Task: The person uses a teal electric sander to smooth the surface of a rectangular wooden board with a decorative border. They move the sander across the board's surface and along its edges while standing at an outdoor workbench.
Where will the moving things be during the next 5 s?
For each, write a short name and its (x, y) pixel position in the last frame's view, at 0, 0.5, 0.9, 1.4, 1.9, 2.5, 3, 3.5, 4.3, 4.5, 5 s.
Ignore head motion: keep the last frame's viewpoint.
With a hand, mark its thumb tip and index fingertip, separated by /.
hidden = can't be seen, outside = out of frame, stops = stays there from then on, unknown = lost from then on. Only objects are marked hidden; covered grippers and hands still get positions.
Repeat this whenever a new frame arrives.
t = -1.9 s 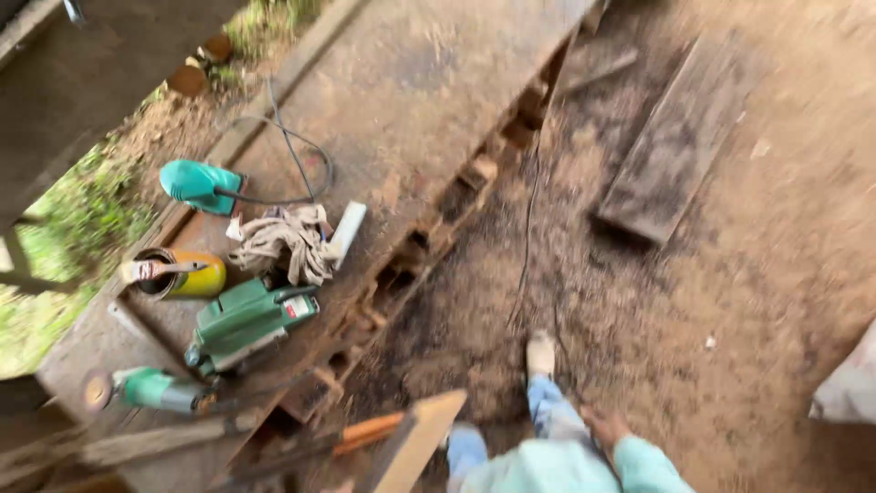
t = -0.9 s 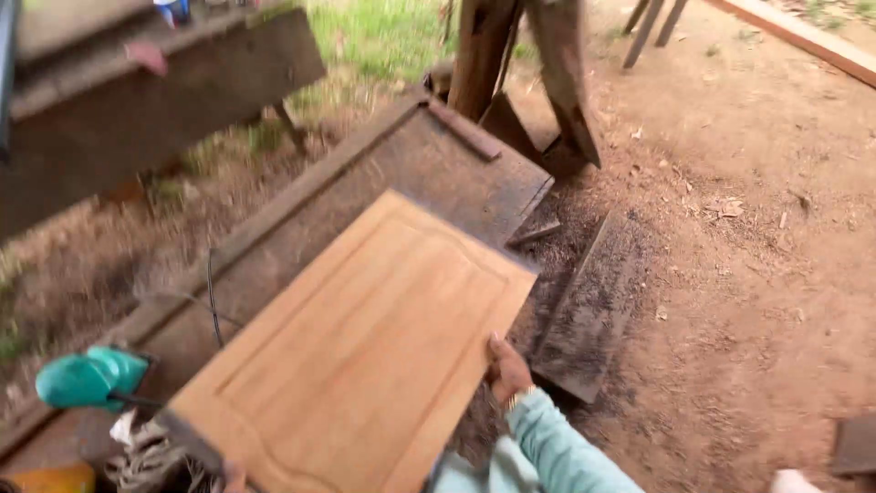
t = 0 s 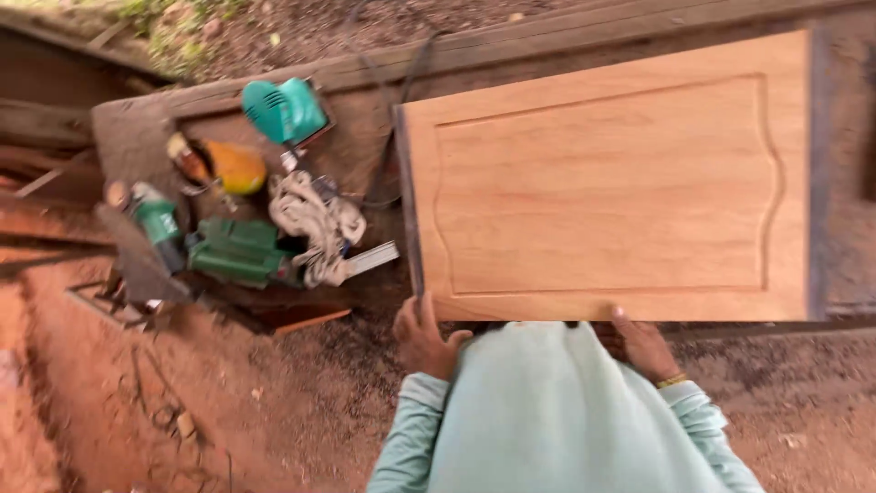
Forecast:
wooden board with carved border: (609, 189) (607, 190) (582, 188) stops
teal electric sander: (285, 111) (285, 111) (285, 111) (317, 100) (447, 236) (492, 320) (541, 306) (537, 248) (444, 251) (453, 241) (516, 235)
left hand: (466, 326)/(423, 291) (429, 302)/(409, 281) (272, 155)/(230, 138) (326, 98)/(283, 72) (425, 259)/(428, 217) (466, 331)/(510, 299) (503, 315)/(541, 288) (526, 250)/(544, 229) (381, 151)/(370, 146) (359, 131)/(355, 124) (401, 110)/(387, 59)
right hand: (616, 311)/(597, 318) (622, 308)/(601, 316) (582, 369)/(579, 379) (577, 434)/(579, 432) (514, 357)/(547, 335) (479, 338)/(507, 318) (523, 327)/(568, 298) (507, 275)/(566, 202) (434, 262)/(447, 216) (443, 250)/(451, 206) (501, 243)/(520, 201)

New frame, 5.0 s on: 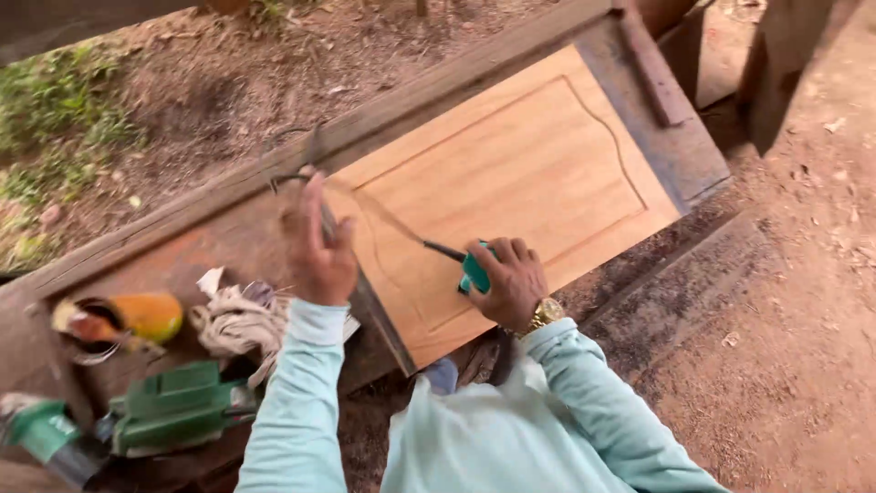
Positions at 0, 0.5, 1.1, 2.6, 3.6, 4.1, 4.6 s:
teal electric sander: (478, 270) (560, 269) (651, 246) (432, 291) (462, 304) (440, 332) (610, 252)
left hand: (341, 208)/(315, 171) (554, 306)/(587, 260) (643, 275)/(647, 233) (449, 333)/(458, 287) (457, 333)/(473, 290) (418, 386)/(428, 348) (594, 289)/(608, 268)
right hand: (469, 282)/(469, 240) (570, 265)/(583, 242) (655, 229)/(658, 220) (426, 298)/(440, 271) (485, 298)/(500, 266) (408, 365)/(421, 323) (615, 235)/(617, 232)

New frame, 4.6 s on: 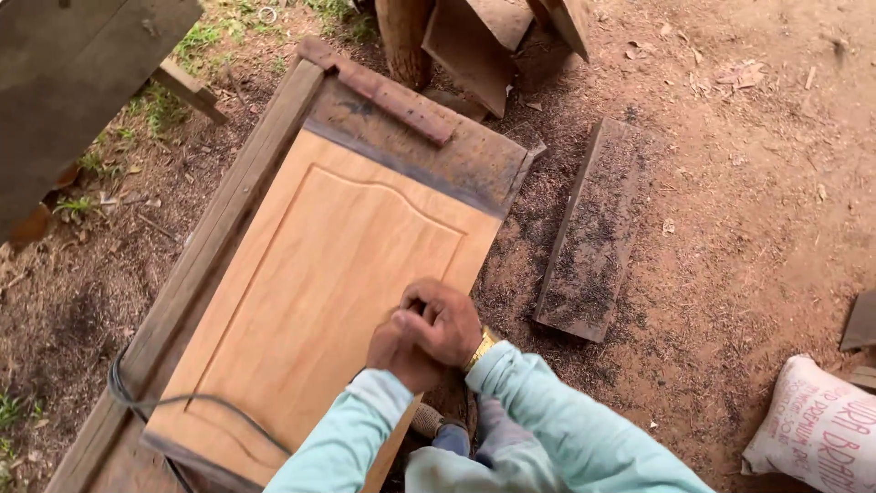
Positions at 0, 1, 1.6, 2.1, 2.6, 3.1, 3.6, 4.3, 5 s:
teal electric sander: (422, 318) (378, 308) (389, 322) (441, 198) (382, 239) (455, 188) (330, 115) (407, 160) (368, 162)
left hand: (441, 351)/(441, 320) (413, 327)/(413, 306) (419, 346)/(416, 319) (467, 216)/(468, 198) (419, 264)/(420, 251) (493, 207)/(485, 185) (365, 132)/(352, 110) (445, 167)/(434, 143) (406, 168)/(390, 143)
right hand: (398, 318)/(406, 305) (368, 294)/(374, 290) (367, 316)/(375, 309) (436, 162)/(436, 169) (373, 215)/(376, 218) (457, 159)/(454, 167) (302, 94)/(314, 108) (395, 125)/(399, 135) (354, 133)/(362, 144)

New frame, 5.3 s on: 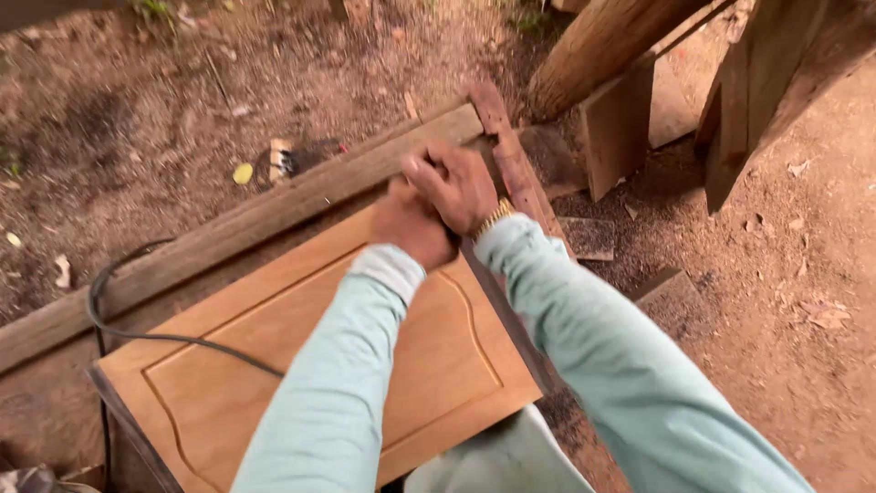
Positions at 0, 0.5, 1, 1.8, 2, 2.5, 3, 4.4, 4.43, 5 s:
teal electric sander: (422, 205) (444, 258) (562, 369) (480, 189) (453, 161) (439, 190) (449, 199) (472, 264) (472, 259) (467, 266)
left hand: (452, 214)/(454, 186) (470, 268)/(474, 234) (593, 421)/(596, 388) (498, 217)/(502, 188) (483, 181)/(481, 139) (462, 206)/(468, 163) (470, 224)/(476, 185) (507, 294)/(508, 260) (506, 290)/(508, 258) (500, 295)/(505, 260)
right hand: (410, 169)/(415, 173) (437, 223)/(438, 225) (600, 385)/(587, 377) (482, 147)/(477, 161) (444, 113)/(444, 129) (423, 144)/(426, 151) (447, 154)/(446, 165) (500, 231)/(488, 238) (496, 226)/(486, 232) (494, 232)/(481, 237)

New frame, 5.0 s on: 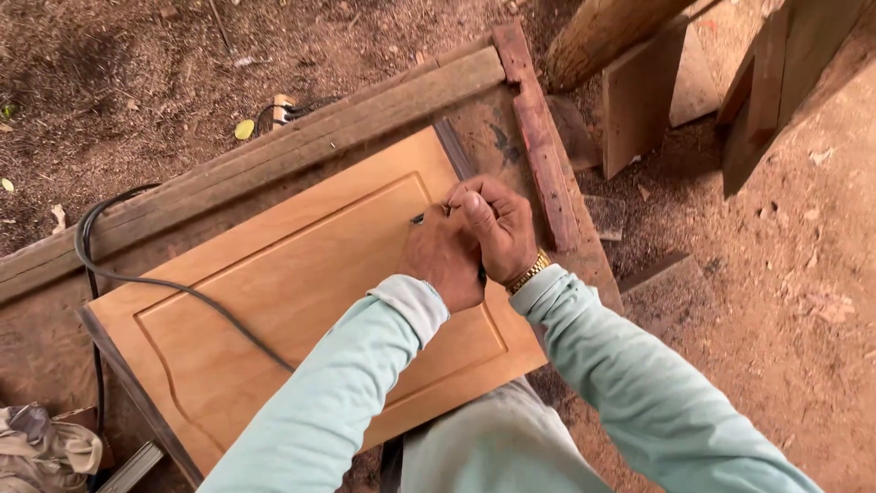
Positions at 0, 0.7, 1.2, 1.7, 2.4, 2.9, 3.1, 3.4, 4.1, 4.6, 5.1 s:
teal electric sander: (441, 230) (438, 227) (458, 267) (431, 243) (412, 210) (481, 239) (500, 251) (515, 240) (512, 229) stops
left hand: (473, 262)/(481, 228) (471, 251)/(480, 224) (494, 307)/(499, 290) (469, 274)/(476, 232) (445, 238)/(456, 188) (482, 261)/(489, 222) (485, 283)/(496, 235) (493, 270)/(507, 225) (493, 257)/(502, 211) (496, 258)/(514, 211) (493, 251)/(506, 203)
right hand: (468, 195)/(457, 202) (466, 191)/(454, 195) (497, 248)/(484, 246) (452, 212)/(443, 215) (434, 174)/(421, 170) (483, 224)/(486, 197) (497, 243)/(509, 217) (516, 228)/(518, 204) (508, 214)/(509, 192) (506, 218)/(513, 195) (506, 211)/(504, 188)

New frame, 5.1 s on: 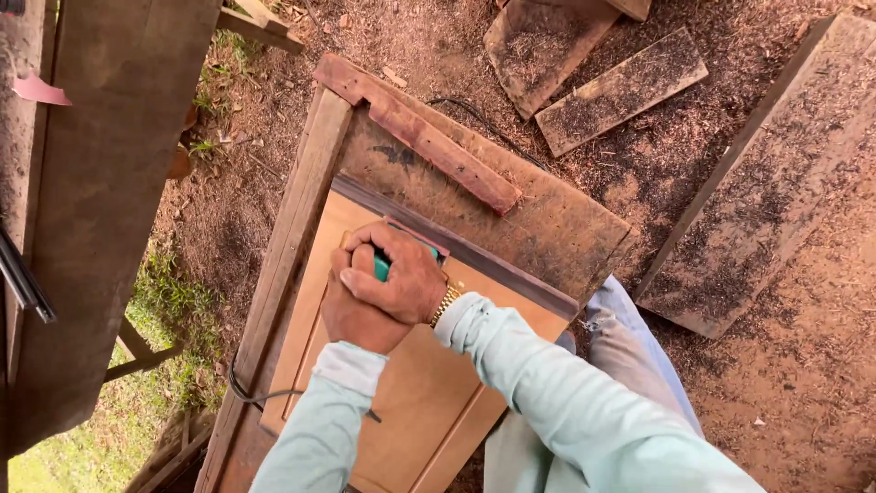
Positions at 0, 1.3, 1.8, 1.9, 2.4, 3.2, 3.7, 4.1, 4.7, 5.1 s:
wooden board with carved border: (404, 359) (404, 359) (404, 359) (404, 359) (404, 359) (430, 338) (412, 346) (444, 324) (453, 326) (448, 341)
teal electric sander: (390, 263) (434, 277) (477, 223) (543, 241) (579, 260) (470, 196) (450, 297) (466, 282) (417, 153) (454, 176)
left hand: (411, 280)/(375, 247) (453, 294)/(419, 262) (489, 246)/(457, 196) (548, 265)/(526, 209) (586, 285)/(570, 225) (479, 221)/(447, 158) (466, 316)/(418, 272) (480, 300)/(436, 240) (427, 164)/(397, 97) (462, 183)/(443, 118)
right hand: (348, 279)/(352, 247) (419, 315)/(428, 272) (561, 371)/(574, 355) (564, 371)/(572, 358) (573, 355)/(591, 335) (576, 332)/(608, 278) (567, 361)/(590, 324) (609, 329)/(611, 317) (590, 362)/(581, 355) (593, 362)/(585, 356)

